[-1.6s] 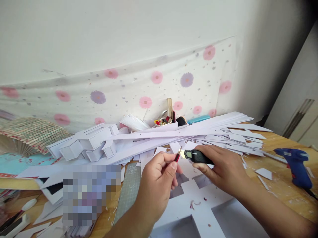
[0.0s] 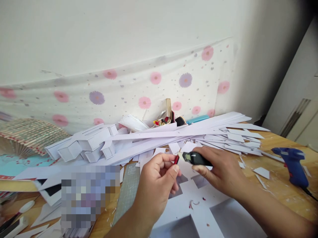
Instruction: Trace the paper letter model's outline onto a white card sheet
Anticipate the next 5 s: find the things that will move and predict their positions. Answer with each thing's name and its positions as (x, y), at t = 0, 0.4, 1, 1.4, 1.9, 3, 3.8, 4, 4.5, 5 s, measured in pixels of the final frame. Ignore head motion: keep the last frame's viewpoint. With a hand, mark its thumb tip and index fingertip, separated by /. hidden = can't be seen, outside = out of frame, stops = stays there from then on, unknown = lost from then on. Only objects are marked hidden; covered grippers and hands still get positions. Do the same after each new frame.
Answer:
black utility knife: (198, 159) (197, 161) (196, 161) (196, 161) (214, 136) (217, 136) (195, 160) (194, 159) (194, 157) (216, 140)
left hand: (179, 165)/(177, 162) (179, 167)/(178, 166) (177, 162)/(180, 164) (176, 163)/(178, 166) (177, 163)/(178, 168) (176, 165)/(179, 166) (177, 162)/(178, 172) (176, 160)/(177, 170) (174, 159)/(177, 168) (173, 161)/(176, 171)
right hand: (194, 165)/(193, 155) (193, 164)/(193, 154) (191, 170)/(190, 160) (190, 169)/(190, 158) (204, 143)/(205, 139) (206, 141)/(209, 137) (189, 168)/(190, 157) (189, 165)/(190, 156) (188, 164)/(190, 153) (208, 140)/(210, 135)

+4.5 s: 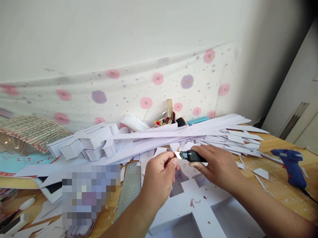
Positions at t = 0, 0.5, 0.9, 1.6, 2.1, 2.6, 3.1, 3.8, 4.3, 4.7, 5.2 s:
black utility knife: (195, 156) (217, 140) (196, 160) (201, 155) (199, 158) (199, 155) (221, 134) (198, 156) (197, 159) stops
left hand: (177, 158)/(179, 166) (175, 159)/(178, 169) (177, 160)/(180, 174) (179, 159)/(182, 168) (179, 162)/(182, 168) (179, 159)/(181, 167) (178, 161)/(181, 165) (180, 161)/(181, 163) (177, 158)/(180, 160) (177, 160)/(180, 159) (177, 160)/(178, 155)
right hand: (190, 163)/(191, 152) (209, 140)/(211, 135) (191, 167)/(190, 157) (197, 161)/(195, 154) (193, 166)/(193, 156) (194, 160)/(193, 151) (210, 137)/(213, 135) (195, 158)/(195, 150) (190, 167)/(191, 157) stops

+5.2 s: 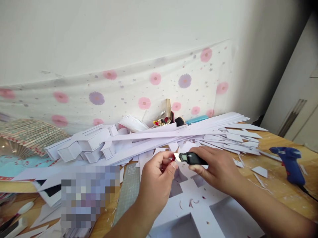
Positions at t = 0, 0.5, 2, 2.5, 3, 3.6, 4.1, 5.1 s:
black utility knife: (194, 159) (196, 157) (194, 162) (208, 144) (194, 159) (194, 159) (211, 140) (196, 155)
left hand: (175, 161)/(176, 155) (178, 164)/(180, 162) (178, 164)/(178, 163) (176, 164)/(177, 161) (176, 162)/(176, 161) (173, 162)/(175, 161) (173, 163)/(176, 163) (174, 159)/(177, 157)
right hand: (189, 166)/(189, 156) (193, 157)/(194, 149) (188, 170)/(188, 159) (204, 145)/(205, 138) (189, 167)/(190, 157) (189, 167)/(190, 157) (204, 141)/(207, 136) (190, 162)/(192, 151)

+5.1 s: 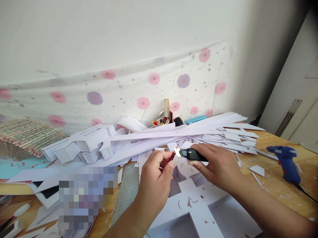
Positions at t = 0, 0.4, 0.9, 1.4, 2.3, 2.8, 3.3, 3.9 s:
red pencil: (171, 158) (172, 159) (173, 160) (172, 159) (171, 158) (171, 158) (172, 161) (176, 225)
black utility knife: (194, 155) (195, 155) (201, 144) (192, 160) (193, 155) (193, 156) (227, 136) (268, 185)
left hand: (173, 159)/(175, 157) (174, 162)/(174, 160) (175, 162)/(176, 163) (173, 161)/(176, 166) (172, 159)/(175, 159) (173, 161)/(174, 160) (172, 165)/(171, 161) (180, 205)/(171, 194)
right hand: (189, 162)/(190, 151) (192, 160)/(192, 151) (196, 148)/(198, 142) (186, 167)/(187, 157) (189, 157)/(191, 149) (186, 164)/(188, 155) (226, 142)/(224, 134) (225, 197)/(207, 179)

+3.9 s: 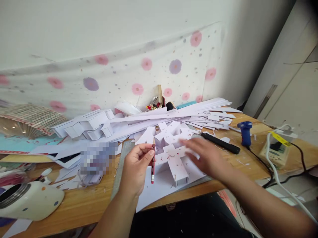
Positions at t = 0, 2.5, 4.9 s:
red pencil: (153, 161) (202, 143) (112, 193)
white paper letter model: (171, 151) outside hidden
white card sheet: (166, 178) (166, 178) outside
left hand: (156, 150)/(152, 148) outside/(8, 215) unknown
right hand: (188, 150)/(179, 140) (195, 152)/(198, 152) (102, 223)/(95, 218)

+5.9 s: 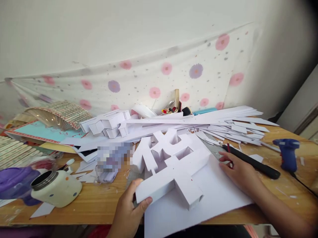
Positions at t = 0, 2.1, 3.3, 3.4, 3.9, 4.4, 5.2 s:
red pencil: (229, 154) (228, 160) (236, 235) (220, 229) (213, 227) (230, 215) (213, 191)
white paper letter model: (171, 164) (184, 161) stops
white card sheet: (204, 192) (207, 183) stops
left hand: (149, 195)/(144, 184) (142, 179)/(145, 169) (175, 202)/(192, 198) (177, 200)/(192, 197) (179, 198)/(192, 198) (177, 195)/(192, 196) (186, 203)/(192, 197)
right hand: (221, 162)/(219, 153) (217, 176)/(220, 161) (234, 233)/(221, 226) (217, 229)/(207, 223) (210, 228)/(202, 223) (226, 213)/(219, 212) (209, 191)/(205, 187)

